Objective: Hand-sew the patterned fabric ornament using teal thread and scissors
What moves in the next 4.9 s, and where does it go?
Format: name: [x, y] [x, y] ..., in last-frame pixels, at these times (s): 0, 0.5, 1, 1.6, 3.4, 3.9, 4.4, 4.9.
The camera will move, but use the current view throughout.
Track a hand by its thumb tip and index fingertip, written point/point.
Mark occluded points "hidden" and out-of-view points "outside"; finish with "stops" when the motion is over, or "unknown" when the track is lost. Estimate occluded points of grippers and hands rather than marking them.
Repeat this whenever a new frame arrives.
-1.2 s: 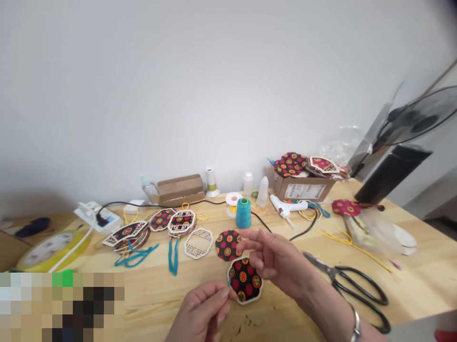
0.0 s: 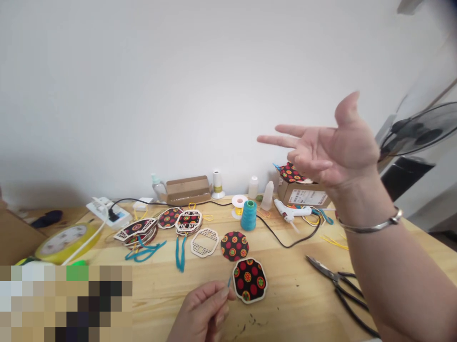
black-handled scissors: [344, 287] [344, 287] [344, 287] [344, 287] [283, 315] [279, 310] stops
teal thread tassel: [229, 284] [232, 285] [235, 289] [225, 313] [235, 329] stops
left hand: [233, 287]/[234, 301] [235, 286]/[236, 301] [239, 288]/[239, 302] [234, 287]/[236, 297] [242, 287]/[246, 301] [239, 287]/[245, 297] [238, 287]/[243, 297] [235, 282]/[237, 292]

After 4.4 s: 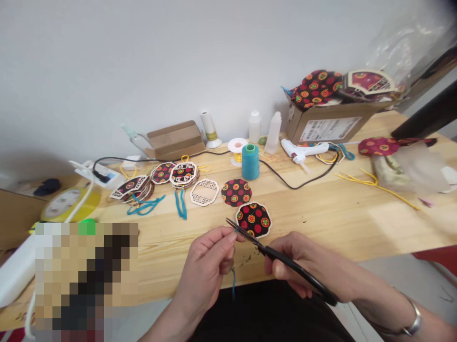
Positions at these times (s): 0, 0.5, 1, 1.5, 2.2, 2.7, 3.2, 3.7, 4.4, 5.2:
black-handled scissors: [280, 257] [278, 258] [311, 231] [353, 219] [357, 219] stops
teal thread tassel: [233, 269] [231, 270] [224, 264] [228, 265] [233, 268] [234, 277] [235, 278] [230, 262] [229, 263] [233, 261]
left hand: [236, 233]/[242, 240] [231, 229]/[236, 237] [216, 216]/[229, 223] [199, 212]/[237, 214] [210, 221]/[241, 209] [243, 235]/[247, 220] [247, 238]/[251, 247] [235, 228]/[237, 228] [234, 226]/[236, 228] [238, 225]/[240, 225]
right hand: [266, 268]/[280, 281] [266, 280]/[282, 283] [312, 237]/[323, 240] [356, 224]/[380, 239] [233, 245]/[237, 241] [243, 230]/[246, 236] [246, 231]/[249, 238] [265, 218]/[261, 222] [267, 224]/[264, 230] [251, 226]/[252, 234]

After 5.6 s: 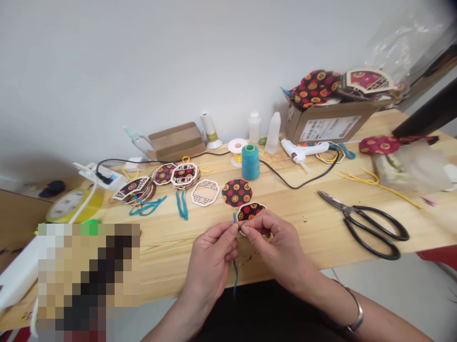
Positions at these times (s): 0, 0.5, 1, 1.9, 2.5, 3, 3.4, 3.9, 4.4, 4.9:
teal thread tassel: [234, 260] [235, 262] [235, 262] [232, 264] [234, 267] [234, 267] [235, 270] [236, 271] [246, 237] [256, 231]
left hand: [240, 226]/[240, 226] [241, 226]/[242, 225] [240, 227]/[241, 227] [237, 226]/[240, 226] [240, 229]/[241, 229] [238, 227]/[240, 227] [244, 231]/[245, 230] [248, 235]/[251, 241] [247, 239]/[253, 239] [223, 224]/[217, 205]
right hand: [247, 226]/[245, 235] [244, 229]/[244, 238] [243, 229]/[245, 239] [242, 227]/[245, 237] [241, 228]/[242, 239] [244, 235]/[232, 240] [245, 229]/[240, 218] [243, 236]/[242, 233] [250, 222]/[257, 228] [273, 207]/[278, 215]

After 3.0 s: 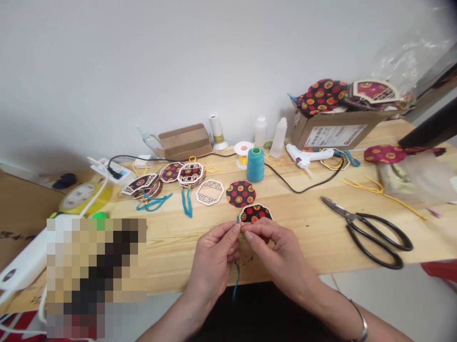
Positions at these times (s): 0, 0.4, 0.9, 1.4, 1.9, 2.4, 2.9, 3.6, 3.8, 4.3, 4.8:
teal thread tassel: [237, 264] [238, 267] [238, 268] [249, 236] [261, 229] [252, 243] [247, 246] [245, 260] [234, 257] [225, 237] [223, 226]
left hand: [243, 226]/[244, 226] [248, 230]/[248, 230] [251, 235]/[254, 241] [250, 238]/[256, 239] [228, 223]/[223, 204] [254, 235]/[259, 249] [247, 221]/[251, 230] [249, 225]/[247, 228] [243, 221]/[241, 227] [232, 219]/[231, 224] [230, 220]/[229, 222]
right hand: [247, 234]/[235, 238] [249, 228]/[245, 217] [247, 235]/[246, 232] [255, 221]/[261, 228] [278, 207]/[282, 216] [256, 273]/[252, 286] [258, 303]/[248, 318] [262, 319]/[256, 324] [280, 224]/[271, 209] [280, 169]/[248, 180] [304, 118]/[255, 139]

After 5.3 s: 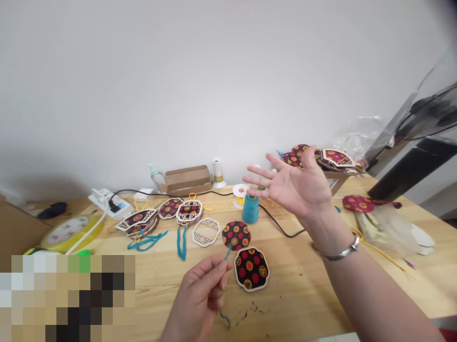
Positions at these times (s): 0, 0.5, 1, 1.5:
teal thread tassel: [222, 274] [223, 286] [225, 287] [222, 291]
left hand: [229, 263]/[228, 266] [229, 270]/[228, 276] stops
right hand: [309, 142]/[265, 153] [385, 81]/[293, 109] [419, 53]/[339, 39] [255, 201]/[249, 181]

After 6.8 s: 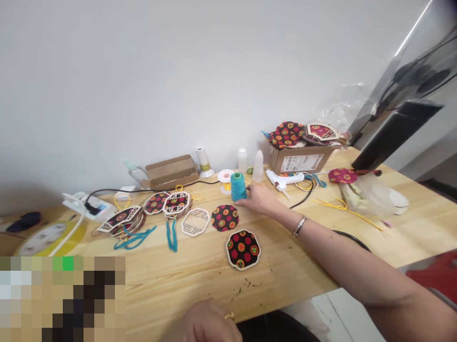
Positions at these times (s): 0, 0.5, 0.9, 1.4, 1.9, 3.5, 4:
black-handled scissors: [348, 239] [348, 239] [348, 239] [348, 239] [348, 239] [336, 243] hidden
teal thread tassel: hidden hidden [243, 332] [231, 307] [237, 303] [218, 303] [216, 307]
right hand: [236, 202]/[245, 195] [253, 195]/[253, 201] [241, 199]/[249, 187] [235, 192]/[242, 187] [240, 211]/[245, 219] [345, 259]/[337, 246] unknown

